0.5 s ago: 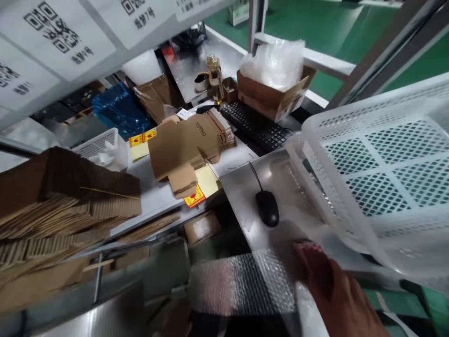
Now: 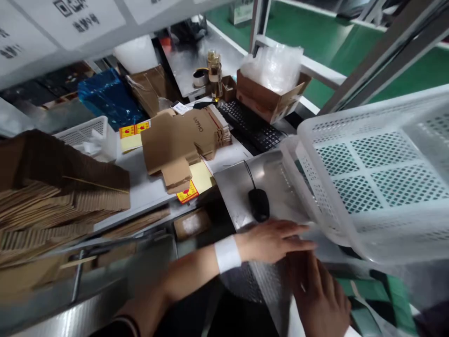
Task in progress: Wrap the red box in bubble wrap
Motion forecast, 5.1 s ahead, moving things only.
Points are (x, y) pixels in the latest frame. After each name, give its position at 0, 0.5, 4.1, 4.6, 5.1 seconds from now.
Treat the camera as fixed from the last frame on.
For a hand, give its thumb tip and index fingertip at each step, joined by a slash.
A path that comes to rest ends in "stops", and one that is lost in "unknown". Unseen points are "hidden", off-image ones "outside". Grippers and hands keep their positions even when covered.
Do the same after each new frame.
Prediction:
red box: (298, 270) (304, 275) (287, 266) (289, 264) (276, 273)
bubble wrap sheet: (267, 284) (270, 274) (244, 259) (249, 270) (236, 274)
left hand: (290, 246)/(307, 243) (295, 247)/(300, 246) (260, 303)/(267, 289) (236, 264)/(216, 235) (213, 265)/(212, 267)
right hand: (298, 266)/(314, 250) (306, 296)/(322, 285) (284, 282)/(298, 258) (277, 279)/(313, 264) (265, 287)/(294, 271)

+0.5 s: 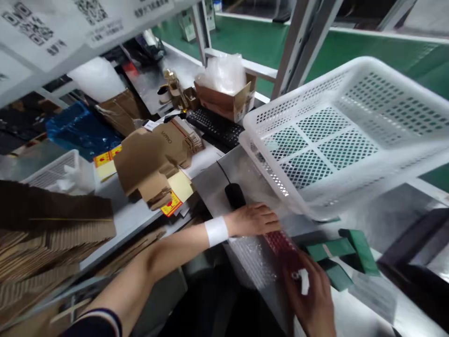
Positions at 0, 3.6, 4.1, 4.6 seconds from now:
red box: (282, 251) (268, 247) (267, 245) (261, 257)
bubble wrap sheet: (257, 259) (235, 253) (238, 262) (229, 271)
left hand: (270, 227)/(276, 226) (252, 290)/(257, 275) (225, 260)/(203, 237) (204, 268)/(205, 270)
right hand: (287, 269)/(297, 254) (269, 263)/(275, 236) (261, 262)/(284, 237) (251, 272)/(276, 250)

